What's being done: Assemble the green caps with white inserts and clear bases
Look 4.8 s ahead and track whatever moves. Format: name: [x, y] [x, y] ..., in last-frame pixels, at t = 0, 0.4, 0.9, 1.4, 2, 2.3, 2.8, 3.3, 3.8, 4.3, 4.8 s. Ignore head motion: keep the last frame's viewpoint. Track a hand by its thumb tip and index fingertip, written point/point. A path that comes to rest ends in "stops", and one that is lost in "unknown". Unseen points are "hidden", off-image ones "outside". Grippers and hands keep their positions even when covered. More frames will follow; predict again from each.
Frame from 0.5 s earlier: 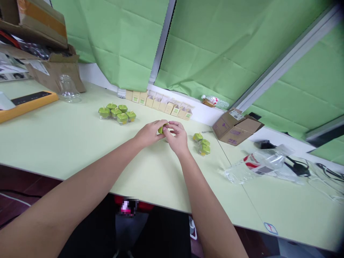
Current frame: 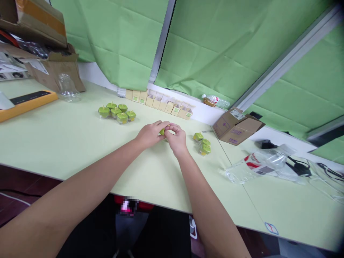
green plastic cap: [163, 131] [163, 130] [164, 130] [159, 125] [161, 126] [161, 129] [162, 131] [162, 132] [162, 131] [164, 128] [166, 131]
left hand: [164, 134]/[170, 126] [162, 133]/[170, 126] [165, 134]/[171, 126] [165, 130]/[164, 121] [166, 132]/[166, 123] [164, 134]/[168, 125] [163, 134]/[169, 126] [163, 135]/[168, 128] [164, 134]/[168, 127] [166, 133]/[169, 124] [167, 136]/[172, 128]
right hand: [165, 130]/[165, 129] [165, 129]/[163, 127] [166, 130]/[165, 128] [178, 124]/[181, 125] [169, 124]/[170, 124] [165, 128]/[163, 127] [166, 131]/[162, 130] [165, 131]/[161, 132] [163, 129]/[163, 129] [165, 127]/[170, 127] [165, 129]/[166, 131]

